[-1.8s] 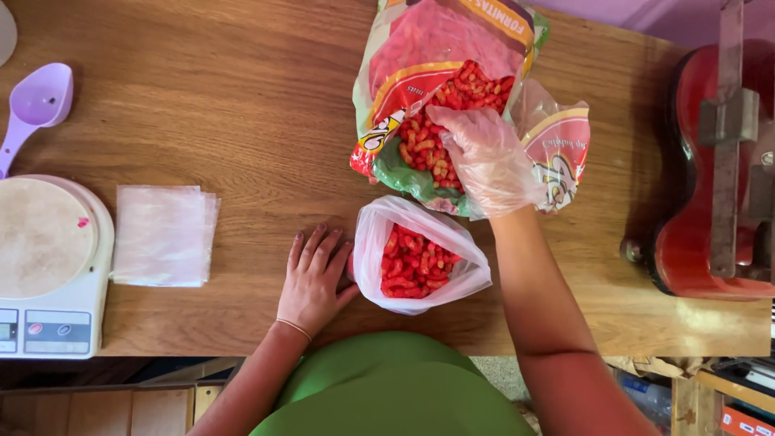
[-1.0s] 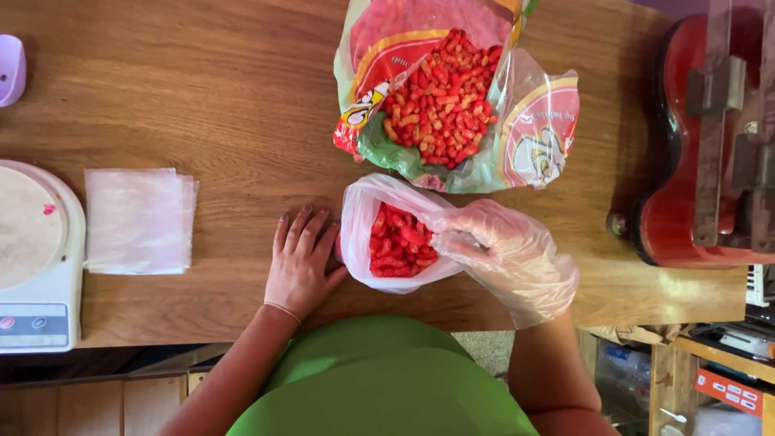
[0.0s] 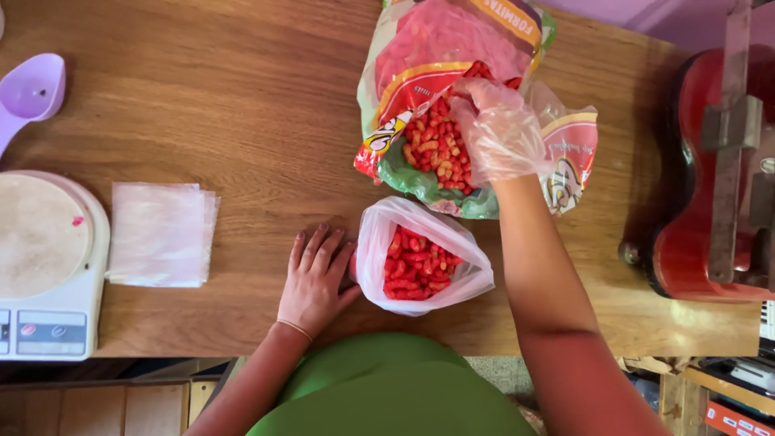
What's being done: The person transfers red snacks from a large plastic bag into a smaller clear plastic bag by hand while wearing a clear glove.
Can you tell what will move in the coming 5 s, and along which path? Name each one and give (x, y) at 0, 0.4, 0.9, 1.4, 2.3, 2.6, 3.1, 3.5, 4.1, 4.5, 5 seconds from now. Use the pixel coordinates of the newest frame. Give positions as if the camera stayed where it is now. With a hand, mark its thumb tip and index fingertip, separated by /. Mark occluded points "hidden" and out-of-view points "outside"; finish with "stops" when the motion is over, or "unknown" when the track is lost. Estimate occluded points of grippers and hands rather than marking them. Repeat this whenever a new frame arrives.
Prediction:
red puffed snack piece: hidden (471, 126) (459, 259) (459, 267) hidden hidden hidden hidden hidden hidden hidden
red puffed snack piece: hidden hidden hidden hidden hidden (474, 138) (451, 259) hidden hidden hidden hidden
right hand: (457, 98)/(456, 86) (476, 132)/(480, 118) (474, 257)/(469, 243) (477, 254)/(471, 241) (466, 102)/(472, 87) (480, 146)/(483, 127) (492, 235)/(490, 214) (488, 243)/(483, 223) (418, 150)/(413, 126) (404, 125)/(414, 115) (413, 107)/(389, 79)

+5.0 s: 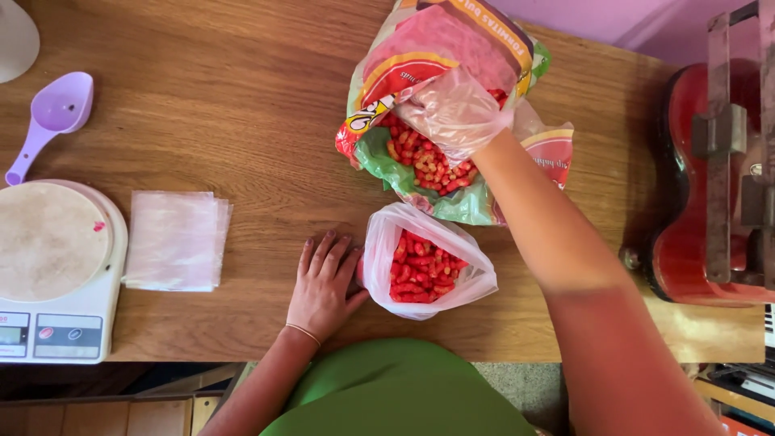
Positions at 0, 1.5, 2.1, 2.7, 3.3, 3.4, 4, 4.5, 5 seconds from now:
red puffed snack piece: hidden (450, 146) (454, 249) hidden hidden hidden hidden hidden hidden
red puffed snack piece: hidden hidden hidden hidden (464, 155) (471, 188) hidden hidden hidden
left hand: (374, 291)/(359, 250) (374, 292)/(360, 249) (373, 295)/(361, 250) (370, 290)/(360, 254) (366, 279)/(353, 269) (364, 278)/(352, 269) (357, 290)/(346, 259) (352, 287)/(339, 261) (378, 299)/(364, 266)
right hand: (417, 119)/(394, 93) (455, 155)/(455, 144) (470, 244)/(469, 241) (475, 225)/(468, 215) (463, 166)/(471, 161) (466, 197)/(469, 190) (464, 260)/(463, 257) (471, 266)/(475, 256) (460, 129)/(465, 120)

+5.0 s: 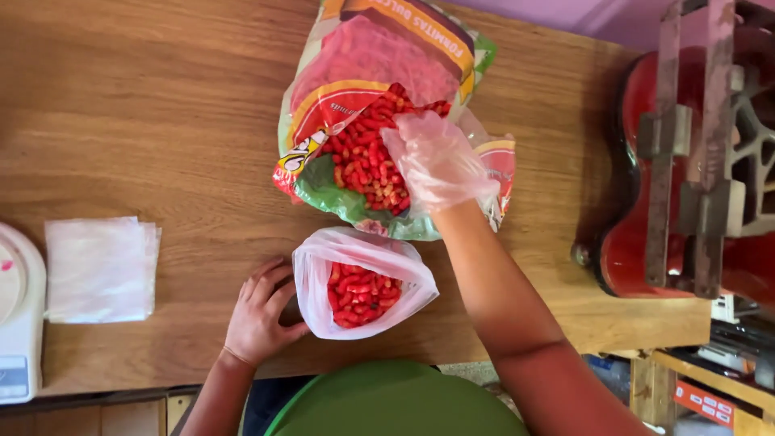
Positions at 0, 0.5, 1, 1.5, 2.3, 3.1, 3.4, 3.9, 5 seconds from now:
red puffed snack piece: hidden hidden hidden hidden hidden (354, 170) (334, 288) hidden hidden
left hand: (318, 317)/(301, 283) (306, 312)/(292, 286) (299, 299)/(285, 273) (305, 300)/(292, 270) (299, 295)/(293, 268) (309, 301)/(297, 271) stops
right hand: (392, 136)/(401, 123) (385, 265)/(383, 258) (400, 285)/(393, 273) (386, 202)/(376, 186) (362, 125)/(362, 121) (362, 186)/(365, 186) (360, 273)/(358, 274) (344, 281)/(336, 260) (348, 171)/(351, 170)

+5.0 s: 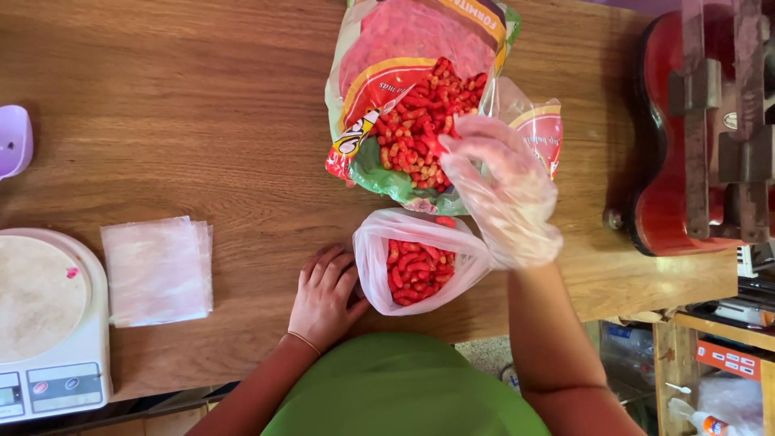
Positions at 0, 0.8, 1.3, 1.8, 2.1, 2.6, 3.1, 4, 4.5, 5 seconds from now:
red puffed snack piece: (446, 222) (446, 222) (439, 220) (434, 219) (429, 221) (431, 256) hidden hidden hidden hidden
red puffed snack piece: hidden hidden hidden hidden hidden hidden hidden hidden (443, 144) (454, 227)
right hand: (441, 155)/(447, 154) (480, 234)/(471, 226) (436, 215)/(430, 205) (449, 224)/(446, 218) (438, 230)/(441, 226) (457, 258)/(459, 270) (455, 244)/(457, 251) (416, 98)/(411, 88) (445, 155)/(449, 154) (462, 231)/(453, 226)

